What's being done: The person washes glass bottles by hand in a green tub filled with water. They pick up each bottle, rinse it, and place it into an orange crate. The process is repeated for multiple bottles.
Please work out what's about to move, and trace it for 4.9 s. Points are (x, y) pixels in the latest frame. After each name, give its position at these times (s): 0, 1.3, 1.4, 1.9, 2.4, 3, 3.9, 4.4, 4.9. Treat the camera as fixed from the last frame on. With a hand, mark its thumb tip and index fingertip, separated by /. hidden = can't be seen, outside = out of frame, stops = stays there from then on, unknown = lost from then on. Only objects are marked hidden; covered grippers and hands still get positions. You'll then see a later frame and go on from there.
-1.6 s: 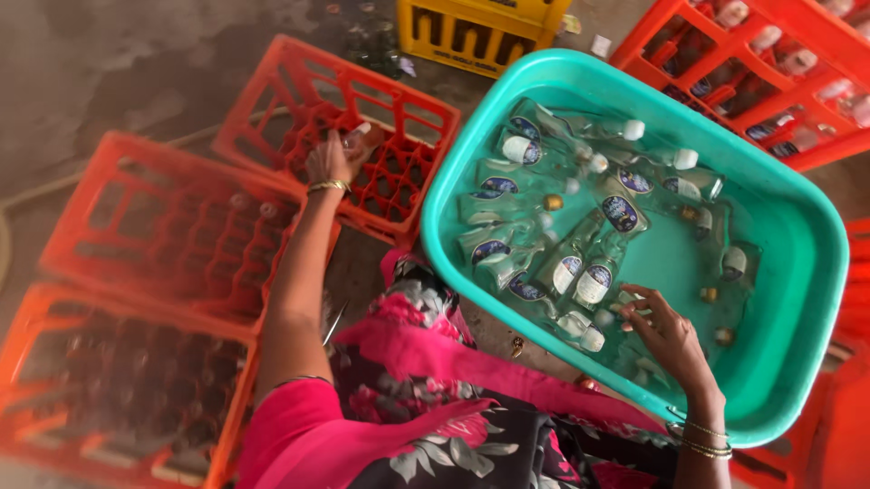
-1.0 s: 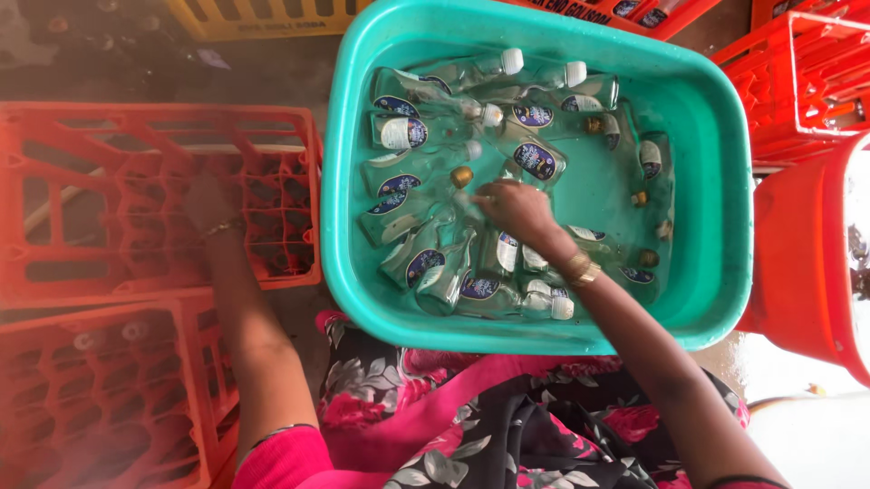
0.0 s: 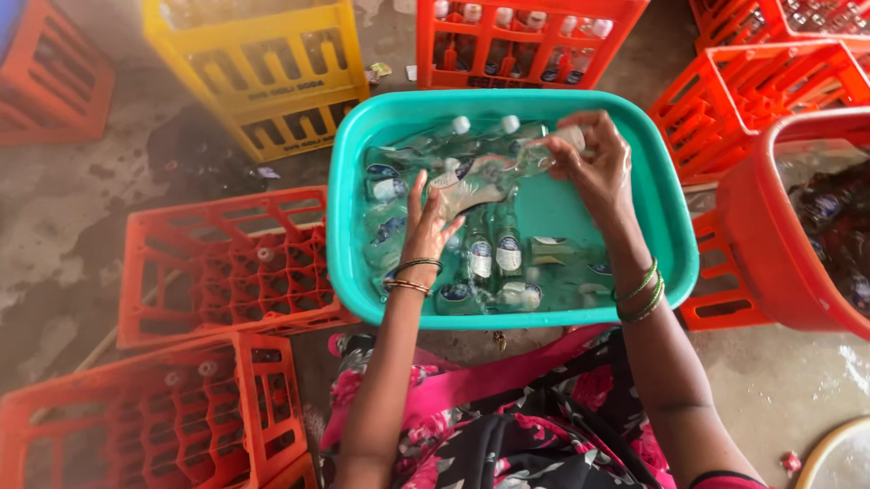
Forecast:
clear glass bottle with white cap and blue label: (492, 177) (532, 245) (532, 246) (524, 231) (522, 225) (563, 196) (735, 170) (703, 172) (680, 186)
left hand: (428, 199)/(422, 179) (496, 234)/(490, 224) (496, 226)/(494, 229) (485, 227)/(470, 204) (486, 228)/(472, 198) (517, 197)/(505, 169) (721, 150)/(721, 107) (657, 124)/(642, 120) (638, 144)/(625, 142)
right hand: (549, 141)/(562, 125) (600, 219)/(601, 258) (600, 223)/(600, 254) (574, 258)/(575, 235) (573, 255)/(575, 232) (610, 231)/(615, 204) (705, 228)/(729, 209) (719, 220)/(747, 198) (716, 227)/(743, 206)

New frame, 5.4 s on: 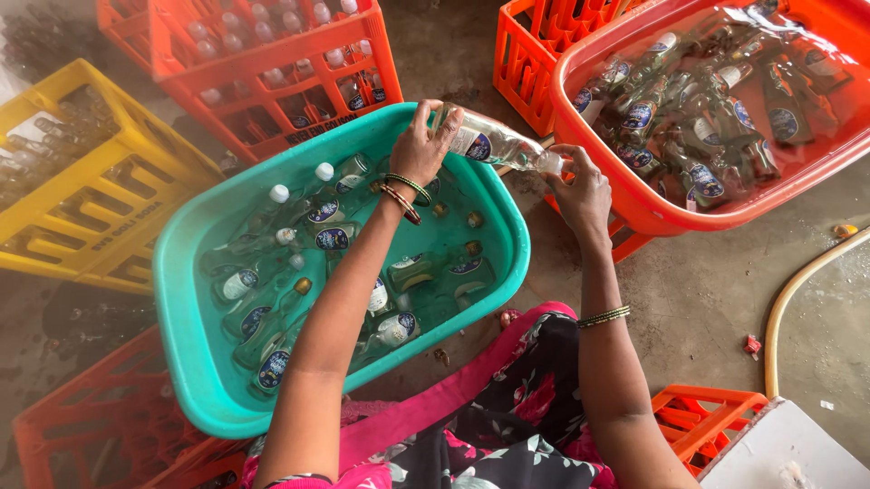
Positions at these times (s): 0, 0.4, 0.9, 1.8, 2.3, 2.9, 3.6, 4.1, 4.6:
clear glass bottle with white cap and blue label: (495, 143) (502, 139) (418, 225) (427, 239) (430, 240) (431, 240) (405, 198) (424, 241) (428, 219)
left hand: (459, 113)/(442, 110) (487, 112)/(458, 100) (402, 246)/(396, 211) (399, 242)/(401, 225) (397, 235)/(398, 225) (398, 237)/(400, 224) (364, 231)/(362, 198) (384, 232)/(408, 239) (384, 206)/(387, 214)
right hand: (543, 176)/(557, 149) (543, 177)/(551, 151) (466, 216)/(454, 196) (456, 235)/(458, 210) (453, 247)/(457, 211) (456, 243)/(460, 209) (458, 179)/(460, 159) (454, 201)/(476, 215) (478, 177)/(484, 193)

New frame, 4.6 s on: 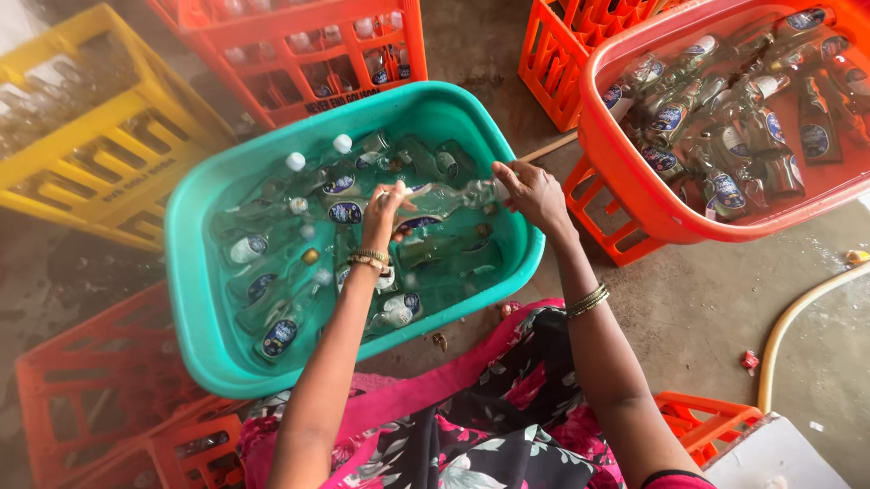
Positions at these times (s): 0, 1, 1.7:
clear glass bottle with white cap and blue label: (442, 202) (505, 166) (512, 195)
left hand: (398, 184)/(400, 194) (478, 164)/(463, 134) (487, 171)/(477, 167)
right hand: (497, 164)/(501, 181) (572, 155)/(564, 181) (581, 170)/(574, 213)

